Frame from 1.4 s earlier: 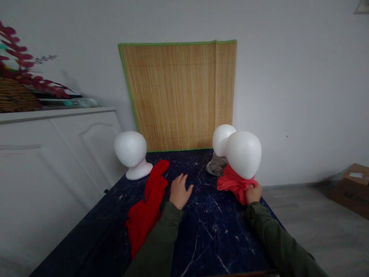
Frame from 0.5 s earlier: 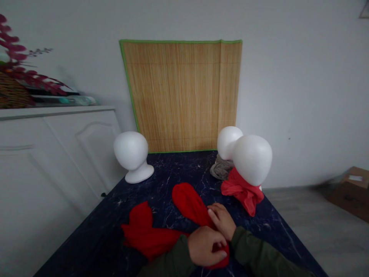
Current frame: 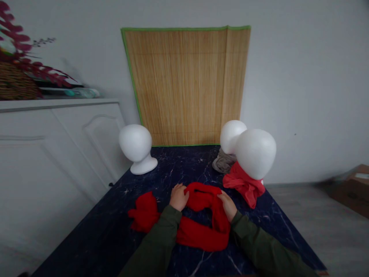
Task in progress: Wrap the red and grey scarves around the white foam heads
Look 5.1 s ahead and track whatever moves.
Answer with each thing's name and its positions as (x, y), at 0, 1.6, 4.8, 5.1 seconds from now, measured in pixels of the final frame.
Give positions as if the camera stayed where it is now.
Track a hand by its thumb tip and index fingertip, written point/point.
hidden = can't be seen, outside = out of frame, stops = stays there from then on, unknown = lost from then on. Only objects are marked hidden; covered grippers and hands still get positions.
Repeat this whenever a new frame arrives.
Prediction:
red scarf: (196, 227) (204, 209) hidden (245, 178)
white foam head: (137, 146) hidden (196, 188) (196, 188)
right hand: (216, 195)/(213, 190) (212, 219)/(198, 211) (331, 234)/(306, 218) (230, 150)/(229, 138)

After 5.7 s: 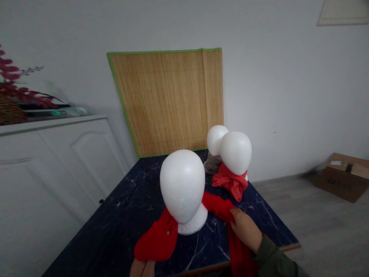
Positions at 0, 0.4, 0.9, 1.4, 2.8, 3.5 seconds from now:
red scarf: (213, 206) (192, 241) (194, 234) (186, 232) (251, 232) (250, 233)
white foam head: (183, 188) (183, 188) (183, 188) (182, 188) (255, 186) (255, 186)
right hand: (232, 221)/(227, 212) (200, 236)/(196, 232) (214, 229)/(207, 221) (210, 209)/(203, 199) (286, 214)/(280, 207) (275, 212)/(269, 211)

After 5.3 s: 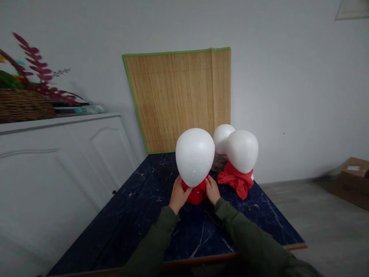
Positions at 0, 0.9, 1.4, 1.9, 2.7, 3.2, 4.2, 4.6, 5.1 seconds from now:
red scarf: (195, 193) (187, 194) (184, 195) (190, 203) (195, 205) (196, 212) (196, 219) (179, 201) (179, 201)
white foam head: (195, 159) (183, 162) (183, 162) (183, 162) (183, 162) (183, 162) (180, 160) (127, 161) (132, 155)
left hand: (192, 187)/(186, 175) (181, 188)/(175, 183) (182, 195)/(183, 194) (185, 198)/(185, 197) (183, 199)/(184, 198) (198, 196)/(197, 192) (182, 182)/(177, 176) (144, 175)/(131, 180) (147, 169)/(133, 173)

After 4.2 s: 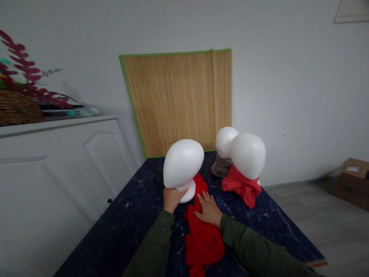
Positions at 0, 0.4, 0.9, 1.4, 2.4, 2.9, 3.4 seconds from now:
red scarf: (202, 231) (183, 210) (183, 210) (183, 210) (165, 215) (166, 220) (160, 213)
white foam head: (183, 165) (125, 167) (131, 161) (132, 161) (137, 160) stops
white foam head with coral scarf: (247, 161) (247, 161) (247, 161) (247, 161) (247, 161) (240, 159) (233, 158)
left hand: (186, 189)/(180, 183) (143, 182)/(129, 187) (146, 175)/(132, 180) unknown
right hand: (194, 215)/(198, 194) (177, 201)/(181, 187) (176, 208)/(174, 195) (176, 207)/(174, 194) (266, 178)/(264, 179) (257, 178)/(261, 177) (249, 178)/(242, 181)

